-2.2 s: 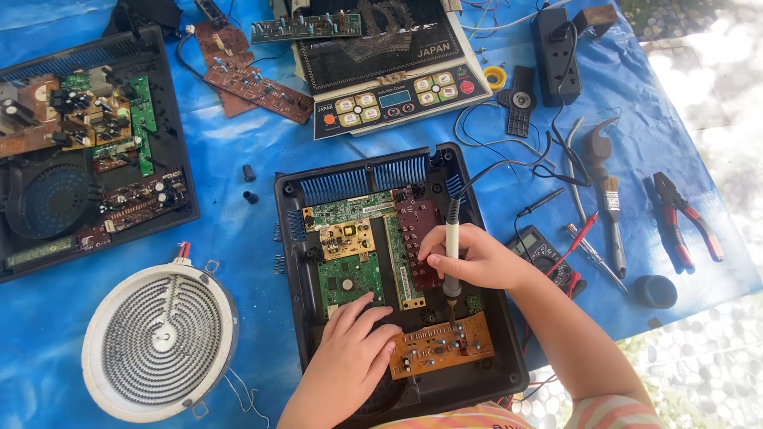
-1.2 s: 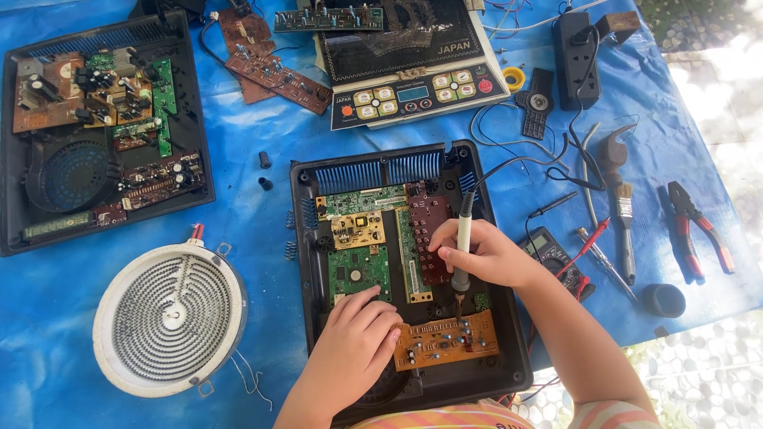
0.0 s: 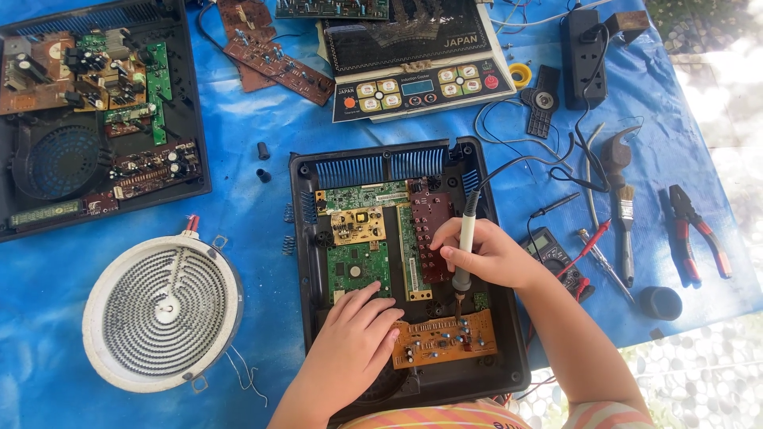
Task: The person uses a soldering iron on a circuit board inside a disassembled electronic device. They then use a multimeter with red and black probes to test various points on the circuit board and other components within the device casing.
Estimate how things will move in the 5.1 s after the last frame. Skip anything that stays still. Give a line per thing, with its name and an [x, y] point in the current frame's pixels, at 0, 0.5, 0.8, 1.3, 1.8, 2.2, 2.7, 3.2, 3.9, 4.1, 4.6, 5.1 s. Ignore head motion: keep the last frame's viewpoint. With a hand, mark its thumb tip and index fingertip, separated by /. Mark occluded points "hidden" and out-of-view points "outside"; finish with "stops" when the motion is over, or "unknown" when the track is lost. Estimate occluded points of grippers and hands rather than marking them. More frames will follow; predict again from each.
soldering iron with white and grey handle: [465, 253] [465, 253] [465, 253] [465, 254] [465, 253] [464, 252] [465, 244] [509, 216] [505, 223] stops
left hand: [394, 333]/[399, 319] [395, 334]/[399, 319] [396, 334]/[399, 321] [395, 334]/[399, 321] [396, 335]/[399, 321] [399, 337]/[401, 320] [396, 329]/[400, 317] [403, 322]/[406, 297] [414, 332]/[413, 294] stops
right hand: [445, 253]/[436, 249] [445, 255]/[436, 251] [445, 255]/[436, 251] [445, 255]/[436, 250] [446, 255]/[437, 250] [446, 255]/[436, 248] [449, 241]/[437, 240] [522, 203]/[488, 192] [529, 222]/[516, 194] [524, 224]/[515, 195] stops

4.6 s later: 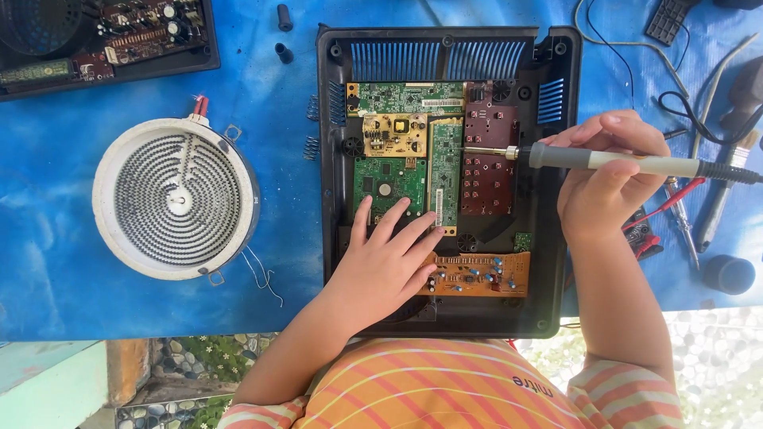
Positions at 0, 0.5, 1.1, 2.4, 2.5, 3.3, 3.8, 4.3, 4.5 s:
soldering iron with white and grey handle: [590, 160] [588, 164] [584, 163] [565, 170] [565, 171] [517, 176] [507, 184] stops
right hand: [623, 169]/[617, 125] [626, 174]/[614, 131] [626, 169]/[605, 130] [579, 176]/[587, 134] [581, 180]/[589, 138] [503, 200]/[519, 164] [491, 202]/[496, 170] [495, 197]/[499, 176] [496, 198]/[499, 177]

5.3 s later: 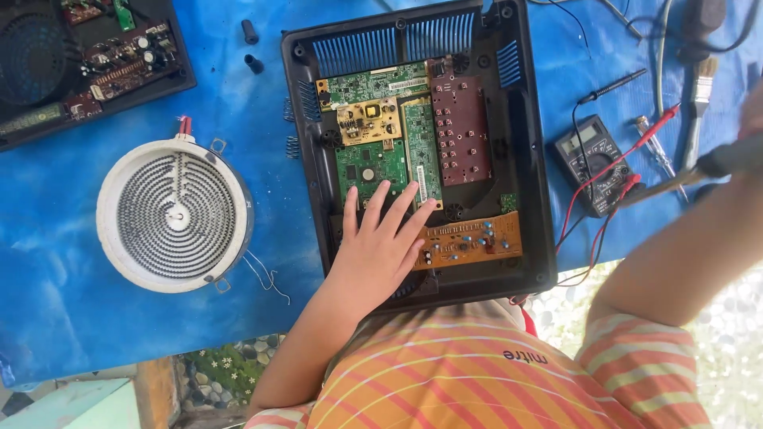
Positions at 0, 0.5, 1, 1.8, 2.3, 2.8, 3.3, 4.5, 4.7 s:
soldering iron with white and grey handle: [612, 96] [667, 78] [642, 83] [665, 100] [665, 85] hidden hidden hidden hidden
black plastic casing with green, maroon and orange circuit boards: [420, 155] [420, 155] [420, 155] [419, 154] [417, 155] [418, 151] [420, 155] [429, 169] [429, 169]
red multimeter probe: [656, 127] [656, 127] [656, 127] [656, 127] [656, 127] [656, 127] [656, 127] [689, 300] [528, 288]
black multimeter probe: [614, 85] [614, 85] [614, 85] [614, 85] [614, 85] [614, 85] [614, 85] [668, 366] [506, 342]
left hand: [421, 240]/[433, 202] [426, 243]/[430, 202] [427, 247]/[429, 206] [325, 226]/[318, 247] [315, 222]/[319, 244] [307, 218]/[325, 243] [305, 226]/[317, 239] [368, 311]/[364, 302] [468, 366]/[493, 356]

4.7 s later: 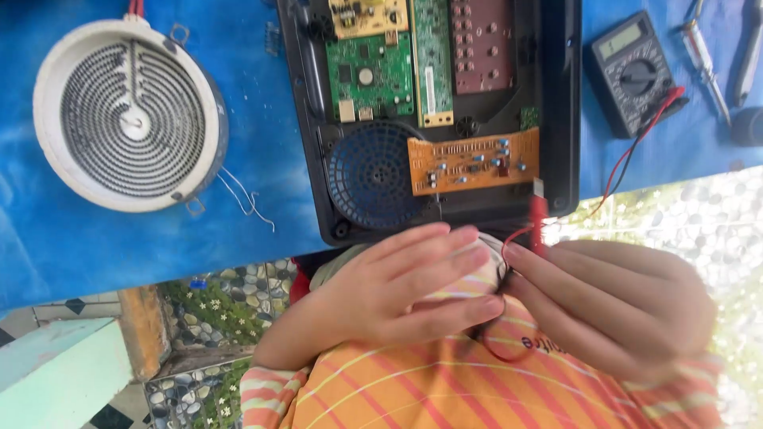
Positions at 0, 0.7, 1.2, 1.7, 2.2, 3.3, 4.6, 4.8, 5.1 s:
red multimeter probe: [539, 220] [520, 214] [475, 167] [453, 163] [455, 161] [461, 170] stops
black multimeter probe: [505, 284] [358, 220] [402, 180] stops
left hand: [459, 311]/[489, 299] [362, 235]/[359, 222] [391, 207]/[404, 182] [387, 209]/[404, 183] [389, 208]/[402, 185] [395, 207]/[404, 188] stops
right hand: [525, 295]/[528, 287] [574, 241]/[571, 228] [500, 183]/[510, 187] [476, 188]/[477, 177] [472, 187]/[471, 177] [480, 195]/[478, 184] [482, 203]/[481, 196] stops

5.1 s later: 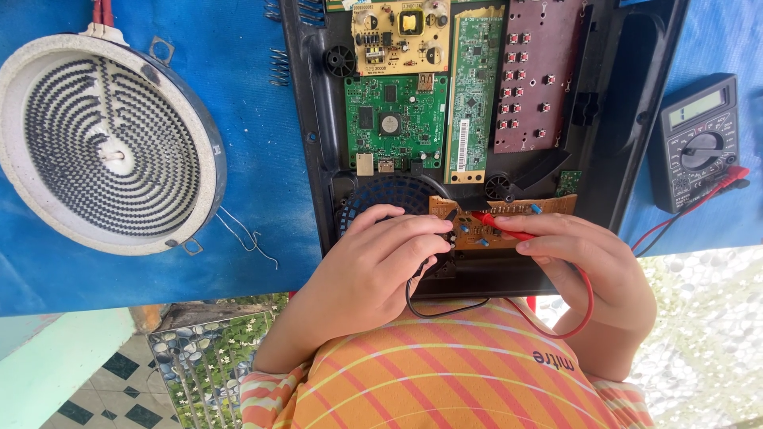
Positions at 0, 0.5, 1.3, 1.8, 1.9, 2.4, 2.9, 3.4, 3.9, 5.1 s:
black plastic casing with green, maroon and orange circuit boards: [475, 125] [475, 125] [475, 125] [475, 125] [475, 125] [475, 125] [475, 125] [479, 124] [488, 122] [485, 59]
red multimeter probe: [502, 226] [504, 225] [506, 225] [507, 227] [507, 227] [515, 232] [677, 258] [643, 200] [673, 187] [678, 156]
black multimeter probe: [441, 230] [443, 230] [442, 233] [441, 241] [442, 240] [444, 249] [361, 296] [311, 237] [297, 247] [309, 220]
left hand: [429, 263]/[444, 248] [432, 264]/[446, 249] [433, 263]/[447, 248] [431, 268]/[447, 256] [429, 268]/[446, 256] [431, 266]/[455, 261] [376, 298]/[371, 286] [329, 246]/[329, 238] [322, 262]/[325, 248] [337, 224]/[339, 207]
right hand: [525, 260]/[523, 256] [527, 260]/[524, 256] [528, 260]/[520, 252] [532, 258]/[519, 249] [532, 258]/[518, 249] [550, 246]/[521, 247] [724, 242]/[746, 241] [608, 182]/[627, 216] [633, 168]/[656, 209] [654, 122]/[667, 173]

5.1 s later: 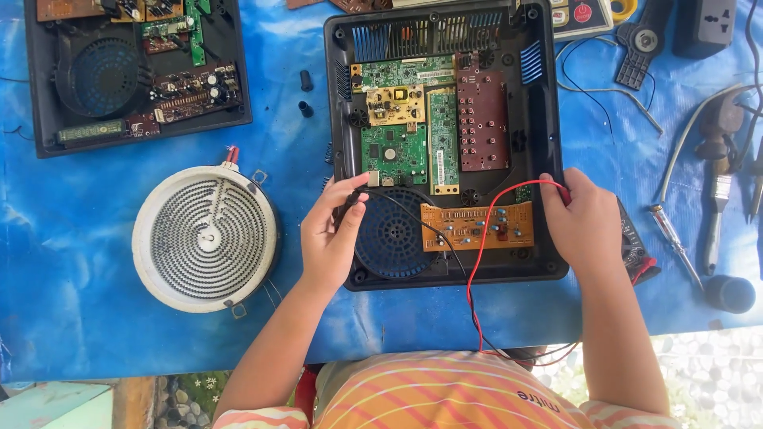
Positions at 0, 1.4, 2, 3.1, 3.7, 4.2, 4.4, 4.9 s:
red multimeter probe: [566, 197] [517, 222] [480, 222] [473, 224] stops
black multimeter probe: [349, 205] [434, 226] [427, 213] [424, 220] stops
left hand: [364, 207]/[366, 200] [426, 235]/[443, 216] [429, 220]/[436, 204] [426, 234]/[431, 217] [427, 240]/[434, 218] [428, 245]/[434, 224] [427, 246]/[435, 222] [426, 243]/[438, 217]
right hand: [546, 178]/[566, 208] [511, 235]/[517, 221] [492, 241]/[479, 225] [489, 240]/[473, 222] stops

